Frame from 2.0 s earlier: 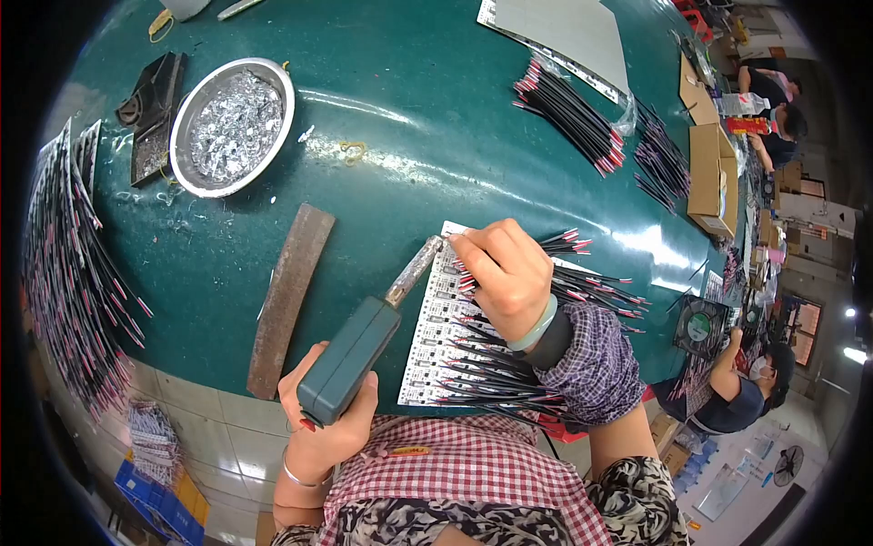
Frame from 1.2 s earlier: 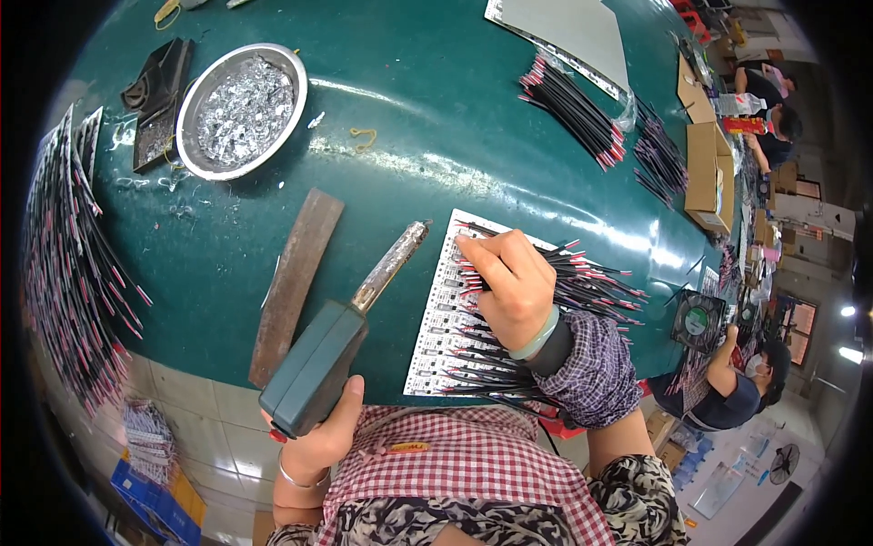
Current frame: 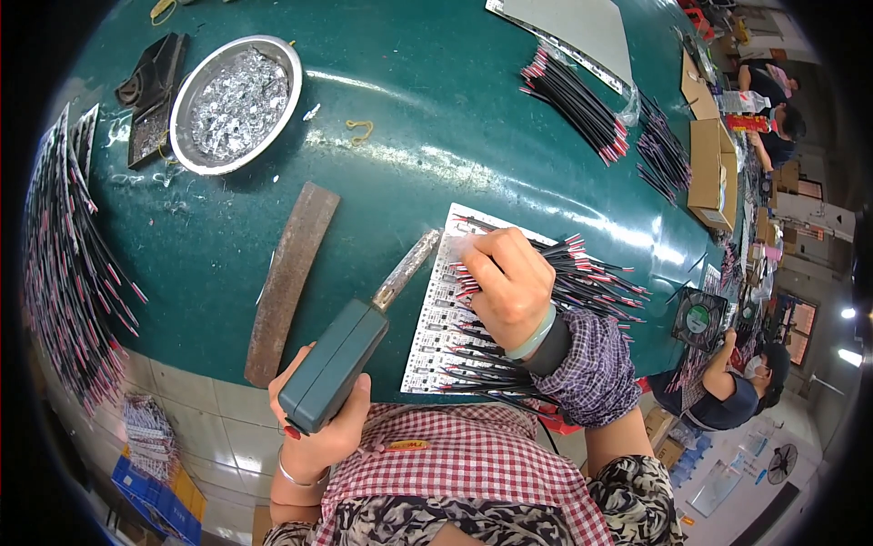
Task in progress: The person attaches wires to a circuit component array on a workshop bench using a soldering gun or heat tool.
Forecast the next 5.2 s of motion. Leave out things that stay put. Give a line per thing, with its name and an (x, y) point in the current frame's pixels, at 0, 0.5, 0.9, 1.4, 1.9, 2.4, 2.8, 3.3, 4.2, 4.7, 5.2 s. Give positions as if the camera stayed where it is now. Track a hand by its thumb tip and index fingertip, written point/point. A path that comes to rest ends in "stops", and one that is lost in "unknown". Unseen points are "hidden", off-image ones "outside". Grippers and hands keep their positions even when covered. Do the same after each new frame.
dark green soldering gun: (344, 352) (356, 350) (348, 354) (349, 351) (358, 348) (356, 354) (340, 362) (321, 363) (337, 365) (345, 365) (345, 366)
bunch of black wires with red tips: (561, 273) (562, 275) (563, 271) (562, 271) (560, 271) (561, 272) (559, 272) (521, 305) (552, 296) stops
left hand: (358, 378)/(352, 360) (363, 379)/(360, 362) (361, 381)/(354, 360) (362, 384)/(357, 364) (365, 380)/(362, 364) (364, 383)/(360, 365) (360, 389)/(353, 372) (350, 388)/(334, 375) (359, 390)/(347, 374) (360, 392)/(352, 375) (359, 394)/(354, 380)
right hand: (476, 269)/(463, 243) (478, 269)/(463, 244) (488, 272)/(461, 242) (491, 271)/(462, 244) (487, 271)/(460, 243) (480, 269)/(465, 246) (478, 270)/(461, 248) (518, 296)/(503, 238) (484, 292)/(452, 256) (474, 288)/(454, 262) (472, 288)/(453, 262)

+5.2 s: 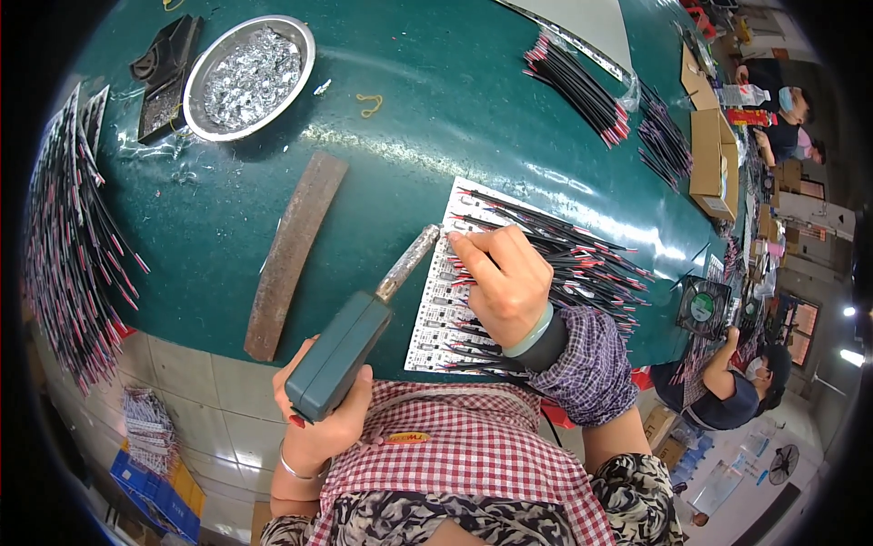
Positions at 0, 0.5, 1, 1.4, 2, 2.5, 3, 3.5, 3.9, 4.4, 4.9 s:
dark green soldering gun: (348, 343) (354, 348) (345, 354) (353, 353) (320, 363) (334, 361) (348, 360) (339, 366) (349, 366) stops
bunch of black wires with red tips: (558, 272) (559, 270) (559, 270) (558, 271) (569, 296) (552, 289) stops
left hand: (361, 372)/(357, 357) (362, 377)/(356, 358) (358, 382)/(351, 359) (361, 385)/(356, 366) (352, 385)/(338, 369) (355, 383)/(345, 368) (358, 387)/(354, 369) (354, 390)/(348, 372) (359, 393)/(354, 375) (355, 397)/(350, 377) (357, 400)/(352, 383)
right hand: (478, 264)/(459, 236) (488, 275)/(460, 240) (489, 273)/(459, 239) (490, 272)/(458, 240) (482, 293)/(462, 241) (473, 285)/(453, 255) (468, 285)/(453, 257) (478, 291)/(451, 256) (472, 293)/(453, 260) (479, 293)/(452, 260) (482, 295)/(451, 262)

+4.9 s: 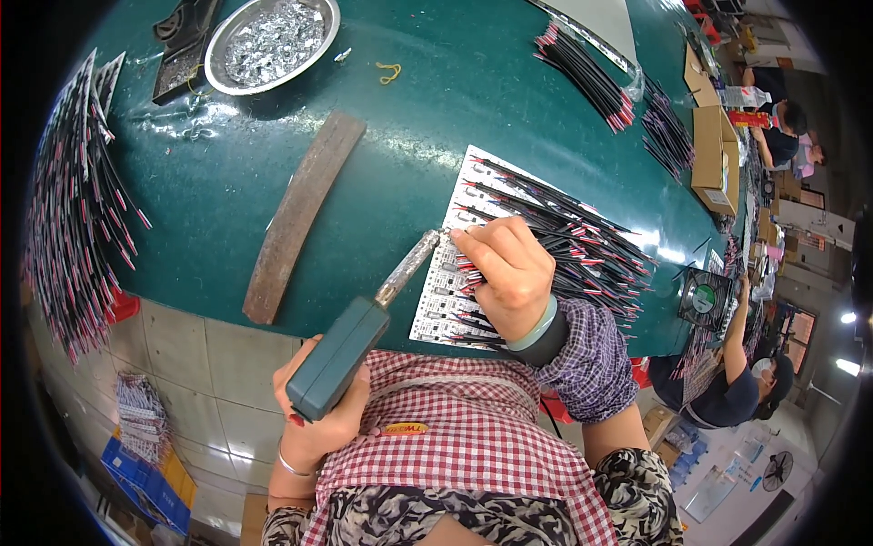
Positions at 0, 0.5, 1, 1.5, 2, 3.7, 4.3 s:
dark green soldering gun: (348, 345) (317, 352) (321, 354) (341, 354) (340, 360) (348, 357) (343, 364)
bunch of black wires with red tips: (559, 259) (538, 313) (547, 280) stops
left hand: (357, 376)/(353, 357) (350, 376)/(337, 356) (348, 375)/(335, 358) (355, 379)/(349, 359) (354, 384)/(348, 366) stops
right hand: (489, 269)/(461, 231) (521, 291)/(504, 231) (483, 281)/(454, 222) (477, 288)/(457, 252) (476, 285)/(456, 252) (483, 275)/(460, 256) (485, 278)/(459, 256)

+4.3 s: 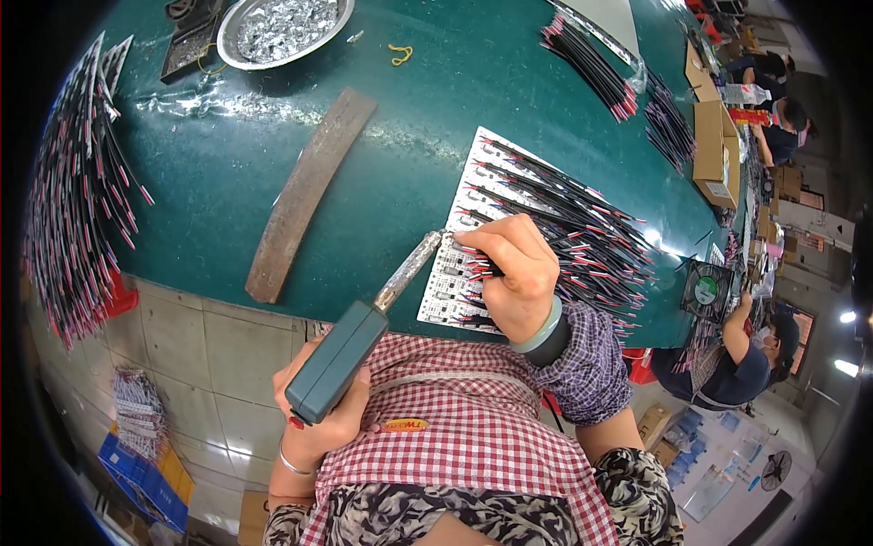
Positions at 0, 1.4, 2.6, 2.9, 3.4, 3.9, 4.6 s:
dark green soldering gun: (346, 349) (325, 360) (342, 365) (350, 360) (341, 364) (347, 366) (350, 370)
bunch of black wires with red tips: (562, 261) (555, 279) stops
left hand: (358, 378)/(354, 355) (351, 378)/(340, 365) (356, 389)/(349, 370) (357, 386)/(356, 368) (355, 390)/(349, 368) (358, 391)/(352, 375) (357, 394)/(352, 379)
right hand: (493, 261)/(468, 236) (484, 285)/(457, 245) (482, 290)/(456, 257) stops

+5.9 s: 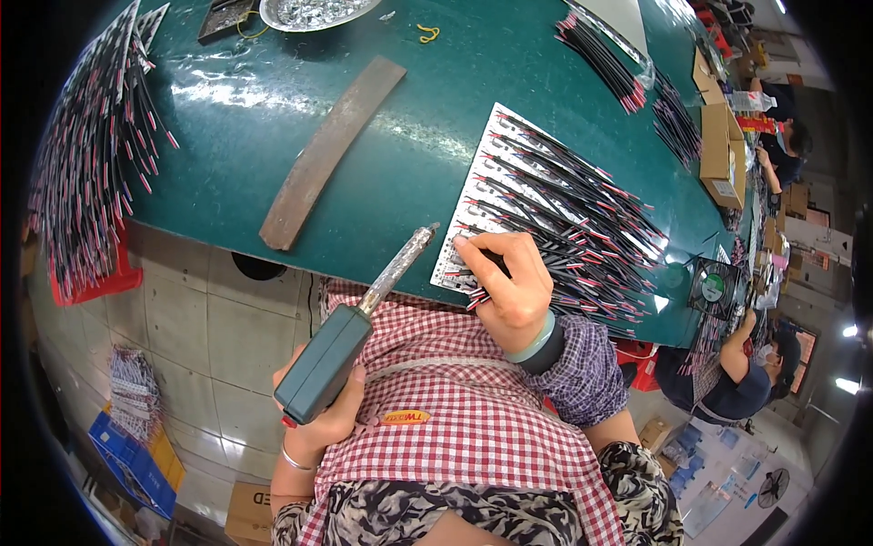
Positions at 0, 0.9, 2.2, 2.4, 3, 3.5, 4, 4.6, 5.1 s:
dark green soldering gun: (334, 351) (348, 348) (353, 348) (346, 353) (353, 350) (344, 356) (342, 358) (352, 358) (329, 361)

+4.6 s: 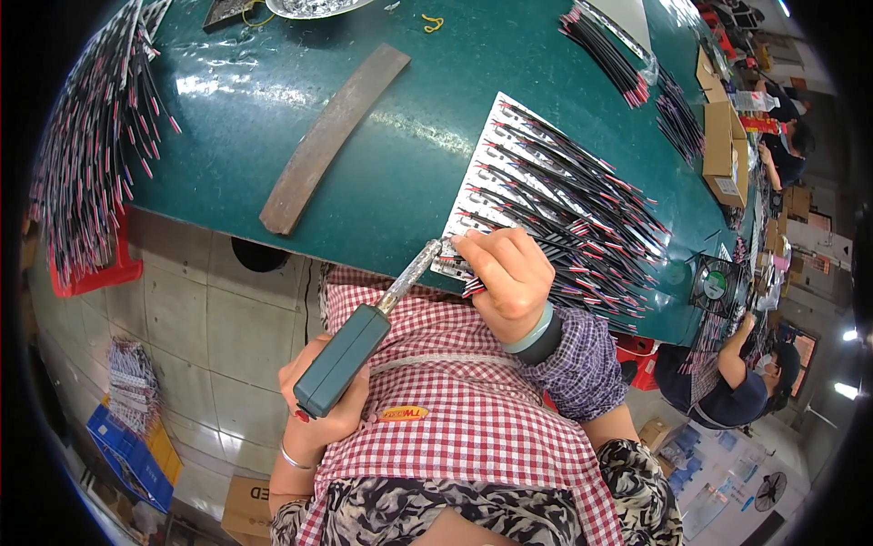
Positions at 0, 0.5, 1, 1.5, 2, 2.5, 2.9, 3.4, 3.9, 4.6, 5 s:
dark green soldering gun: (351, 348) (328, 351) (344, 339) (350, 335) (323, 347) (328, 354) (339, 361) (339, 363) (344, 361) (343, 365) (323, 369)
bunch of black wires with red tips: (557, 250) (563, 263) (561, 261) (558, 260) (559, 260) (551, 267) (549, 269) (549, 267) (549, 264) stops
left hand: (357, 372)/(353, 355) (352, 372)/(342, 354) (358, 365)/(352, 348) (357, 362)/(357, 346) (352, 366)/(343, 348) (350, 372)/(339, 355) (352, 385)/(345, 365) (353, 388)/(349, 370) (355, 389)/(348, 369) (353, 393)/(348, 375) (352, 388)/(345, 377)
right hand: (481, 272)/(462, 235) (484, 273)/(466, 240) (485, 268)/(462, 234) (481, 264)/(460, 231) (481, 264)/(456, 233) (475, 285)/(452, 251) (471, 289)/(454, 257) (470, 286)/(454, 257) (474, 286)/(454, 260) (478, 285)/(454, 259) (480, 281)/(454, 255)

